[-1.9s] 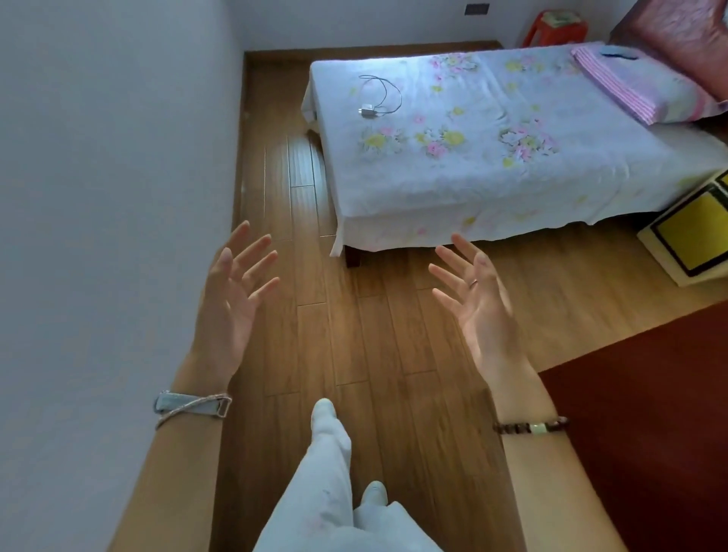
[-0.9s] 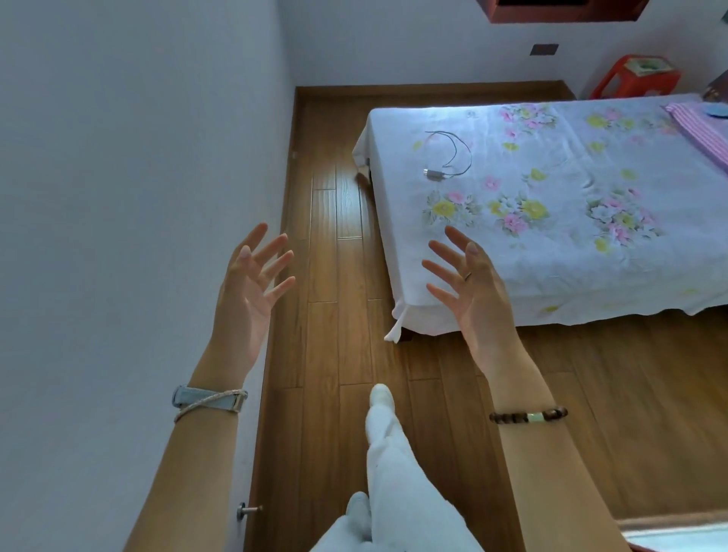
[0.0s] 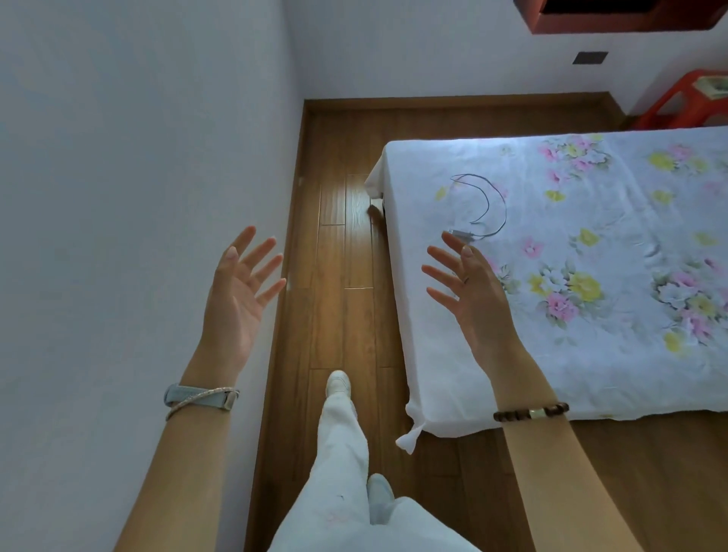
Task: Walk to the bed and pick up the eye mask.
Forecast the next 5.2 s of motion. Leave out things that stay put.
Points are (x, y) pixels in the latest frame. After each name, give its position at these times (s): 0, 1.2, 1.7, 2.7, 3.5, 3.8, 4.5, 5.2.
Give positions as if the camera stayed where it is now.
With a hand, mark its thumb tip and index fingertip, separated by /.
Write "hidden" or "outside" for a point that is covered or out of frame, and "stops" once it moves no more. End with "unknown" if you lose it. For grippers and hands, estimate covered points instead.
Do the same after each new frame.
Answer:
left hand: (235, 251)/(256, 228) (277, 21)/(288, 22) outside outside outside outside outside outside
right hand: (461, 248)/(441, 232) (401, 23)/(395, 29) outside outside outside outside outside outside

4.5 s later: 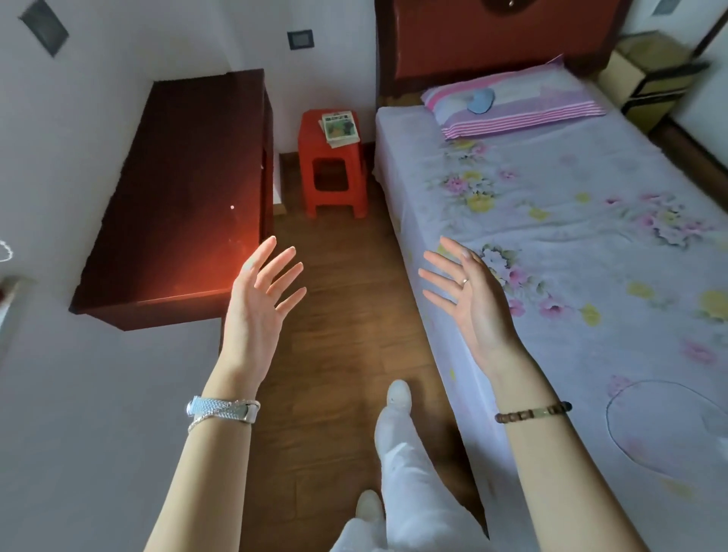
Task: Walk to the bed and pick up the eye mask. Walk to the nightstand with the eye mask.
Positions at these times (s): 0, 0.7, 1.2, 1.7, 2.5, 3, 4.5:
light blue eye mask: (481, 101) (481, 101) (481, 101) (481, 101) (481, 101) (481, 101) outside
left hand: (260, 259)/(275, 237) (312, 94)/(325, 92) (324, 19)/(336, 23) (360, 5)/(370, 8) (453, 23)/(460, 27) (475, 79)/(476, 81) (488, 19)/(498, 32)
right hand: (462, 251)/(440, 237) (447, 80)/(433, 85) (429, 45)/(420, 42) (444, 15)/(437, 17) (494, 35)/(491, 44) (492, 96)/(493, 100) outside

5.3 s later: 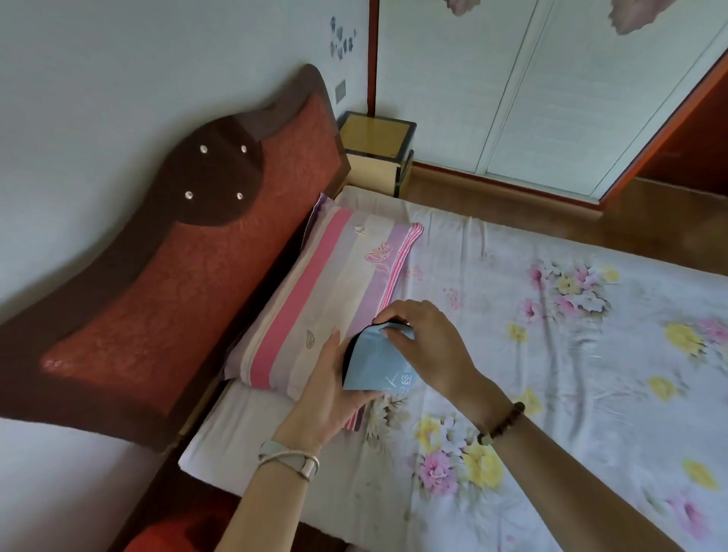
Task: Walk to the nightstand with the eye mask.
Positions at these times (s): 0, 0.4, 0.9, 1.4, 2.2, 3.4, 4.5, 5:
light blue eye mask: (378, 361) (377, 386) (375, 381) (393, 411) outside hidden hidden hidden
left hand: (344, 327)/(379, 331) (372, 372)/(372, 359) (377, 376)/(370, 362) (383, 412)/(382, 383) outside unknown
right hand: (390, 327)/(377, 324) (379, 353)/(376, 347) (399, 366)/(401, 366) (416, 382)/(411, 380) outside unknown

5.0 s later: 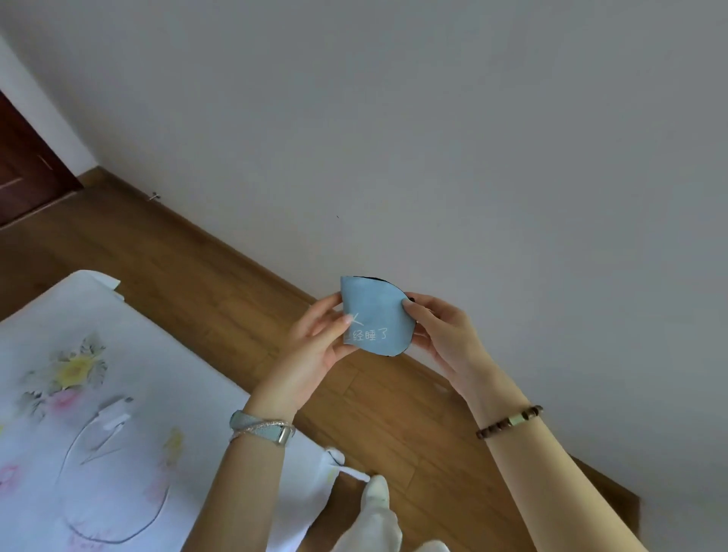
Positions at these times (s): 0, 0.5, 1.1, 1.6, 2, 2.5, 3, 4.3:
light blue eye mask: (377, 315) (301, 221) (201, 176) (89, 143) (40, 123) outside outside outside
left hand: (349, 317)/(354, 292) (283, 228)/(278, 210) (183, 178)/(174, 163) (66, 147)/(58, 137) (17, 122)/(13, 118) outside outside outside
right hand: (405, 304)/(398, 302) (319, 205)/(315, 209) (212, 164)/(206, 168) (102, 129)/(98, 135) (53, 110)/(51, 116) outside outside outside

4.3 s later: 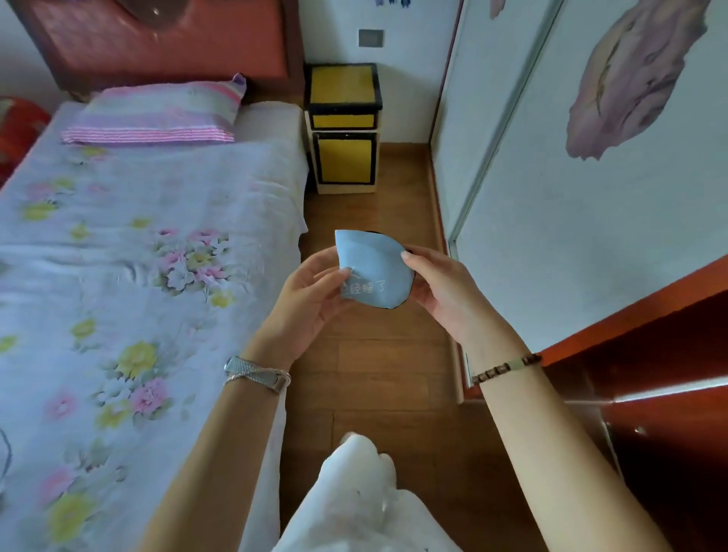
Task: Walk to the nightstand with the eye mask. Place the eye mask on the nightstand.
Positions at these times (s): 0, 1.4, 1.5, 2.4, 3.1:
light blue eye mask: (374, 269) (345, 34) (345, 29) (324, 8) (329, 88)
left hand: (346, 270)/(353, 251) (329, 30)/(331, 29) (330, 24)/(331, 24) (312, 4)/(312, 8) (320, 91)/(317, 95)
right hand: (402, 253)/(394, 249) (360, 22)/(354, 27) (358, 17)/(354, 23) outside/(335, 4) (336, 78)/(337, 81)

